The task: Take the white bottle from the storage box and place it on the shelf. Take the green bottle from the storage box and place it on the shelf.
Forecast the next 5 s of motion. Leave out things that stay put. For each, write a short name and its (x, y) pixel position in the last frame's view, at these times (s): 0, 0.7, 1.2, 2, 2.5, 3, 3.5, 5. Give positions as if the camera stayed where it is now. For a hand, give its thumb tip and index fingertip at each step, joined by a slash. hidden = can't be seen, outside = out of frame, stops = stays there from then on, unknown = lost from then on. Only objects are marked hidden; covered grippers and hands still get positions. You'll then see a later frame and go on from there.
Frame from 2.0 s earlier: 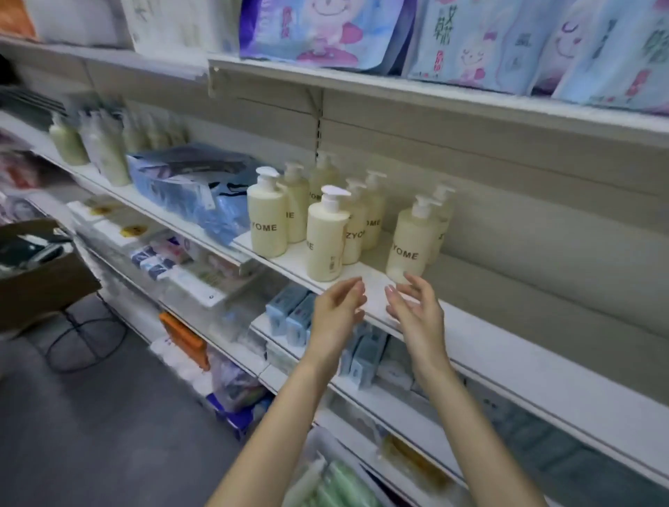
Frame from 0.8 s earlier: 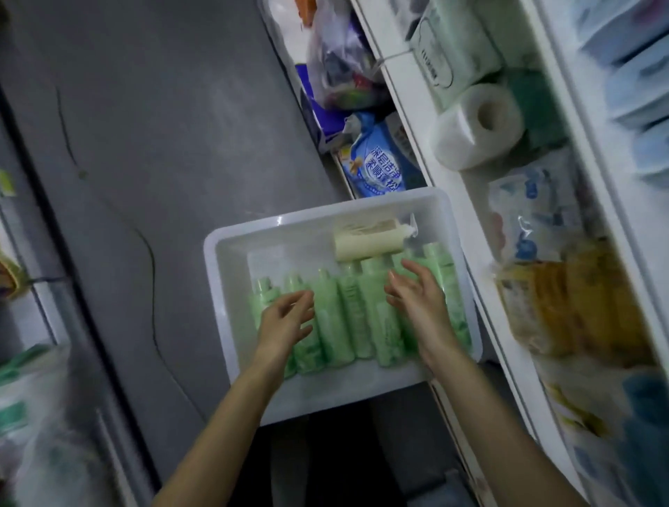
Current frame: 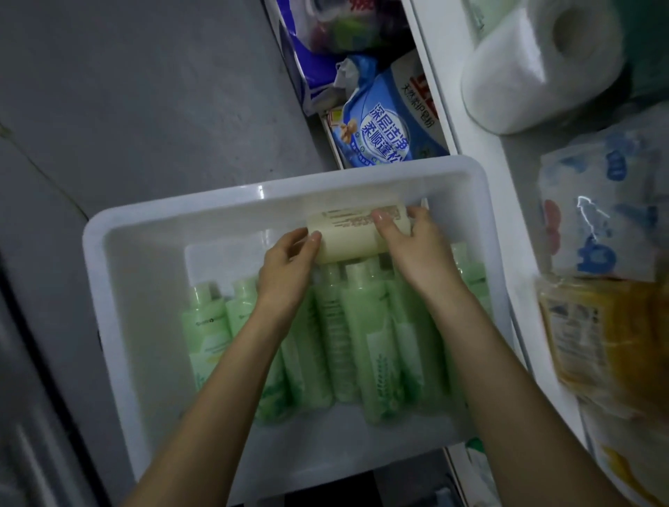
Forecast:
cream-white pump bottle: (359, 233) (349, 232) (373, 280) hidden hidden hidden hidden hidden
left hand: (315, 232)/(310, 224) (307, 234)/(313, 222) (285, 252)/(294, 250) unknown
right hand: (377, 209)/(399, 205) (346, 209)/(385, 206) (400, 297)/(466, 296) unknown

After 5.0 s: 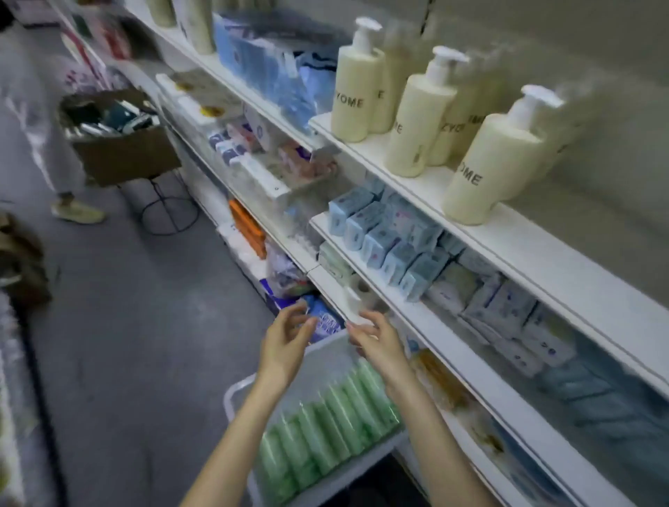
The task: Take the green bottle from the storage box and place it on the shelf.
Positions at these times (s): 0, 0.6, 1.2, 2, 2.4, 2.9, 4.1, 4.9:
green bottle with leaf print: (350, 414) (350, 414) (350, 414) (348, 424) (351, 422) (355, 422) (464, 343) (578, 210)
left hand: (314, 321)/(311, 310) (342, 465)/(337, 462) (338, 410)/(327, 415) (343, 413)/(341, 411) (342, 409)/(342, 411) (345, 410)/(351, 409) (498, 336)/(483, 313) (570, 217)/(577, 221)
right hand: (344, 329)/(353, 316) (376, 415)/(379, 402) (361, 394)/(359, 380) (356, 411)/(351, 398) (378, 401)/(386, 378) (378, 401)/(387, 380) (480, 376)/(484, 338) (579, 225)/(625, 206)

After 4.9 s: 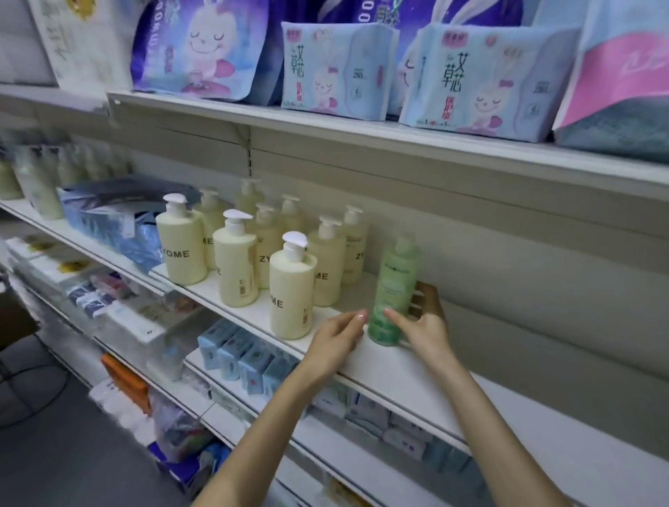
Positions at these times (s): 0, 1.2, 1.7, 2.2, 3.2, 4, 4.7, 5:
green bottle with leaf print: (394, 293) (408, 260) stops
green bottle with leaf print: outside outside outside outside outside outside (272, 435) (333, 340)
left hand: (363, 311)/(373, 310) (350, 321)/(370, 328) outside outside outside outside/(284, 494) (252, 419)/(273, 352) (282, 345)/(301, 323)
right hand: (381, 311)/(406, 289) (405, 325)/(425, 307) outside outside outside outside (217, 488)/(250, 455) (268, 394)/(306, 370)

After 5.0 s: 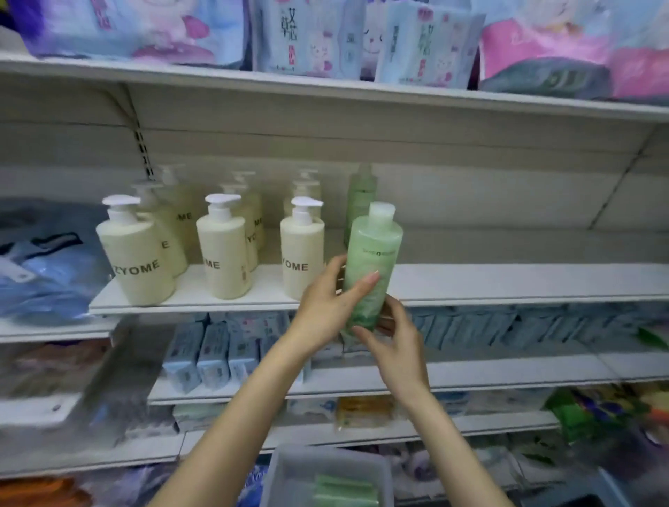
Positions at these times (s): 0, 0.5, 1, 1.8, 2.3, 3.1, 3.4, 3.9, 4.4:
green bottle with leaf print: (371, 270) (371, 250) (368, 238) (362, 206) stops
green bottle with leaf print: (346, 493) (346, 493) (346, 493) (346, 493) (346, 493) (336, 493) outside outside outside
left hand: (380, 272)/(368, 258) (383, 248)/(375, 239) (362, 246)/(364, 234) (322, 414)/(335, 415) (306, 506)/outside outside outside outside outside
right hand: (350, 329)/(367, 298) (358, 288)/(375, 265) (357, 260)/(374, 251) (386, 408)/(389, 390) outside/(375, 482) outside/(349, 481) outside outside outside

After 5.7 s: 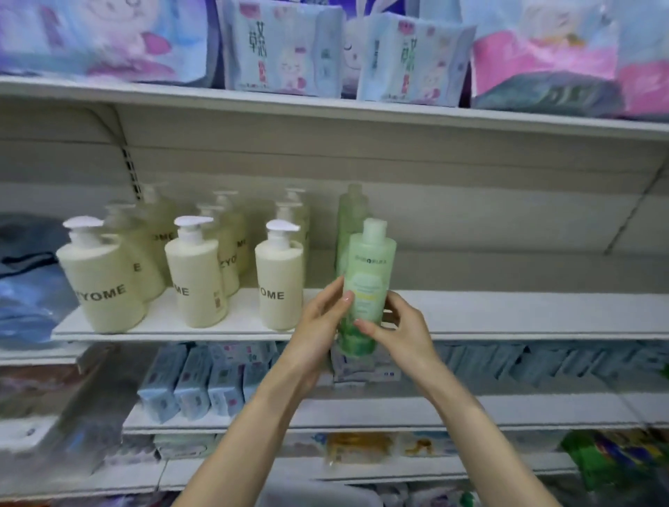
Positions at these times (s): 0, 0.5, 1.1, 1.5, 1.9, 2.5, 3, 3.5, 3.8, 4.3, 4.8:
green bottle with leaf print: (367, 291) (361, 273) (356, 258) (349, 263) stops
left hand: (353, 295)/(360, 275) (344, 281)/(346, 260) (340, 265)/(337, 252) (321, 330)/(331, 319) (267, 487)/(272, 476) outside outside outside stops
right hand: (352, 322)/(362, 291) (351, 303)/(368, 277) (350, 288)/(374, 272) (339, 334)/(344, 314) (305, 483)/(307, 466) outside outside outside outside outside outside

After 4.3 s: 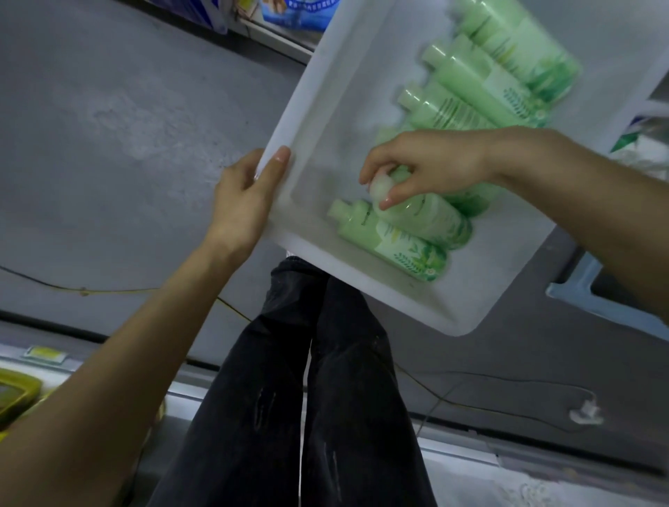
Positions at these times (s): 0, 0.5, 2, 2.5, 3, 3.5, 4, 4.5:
green bottle with leaf print: (421, 214) (432, 195) hidden hidden hidden hidden hidden hidden
right hand: (374, 205)/(358, 185) (401, 129)/(390, 131) unknown

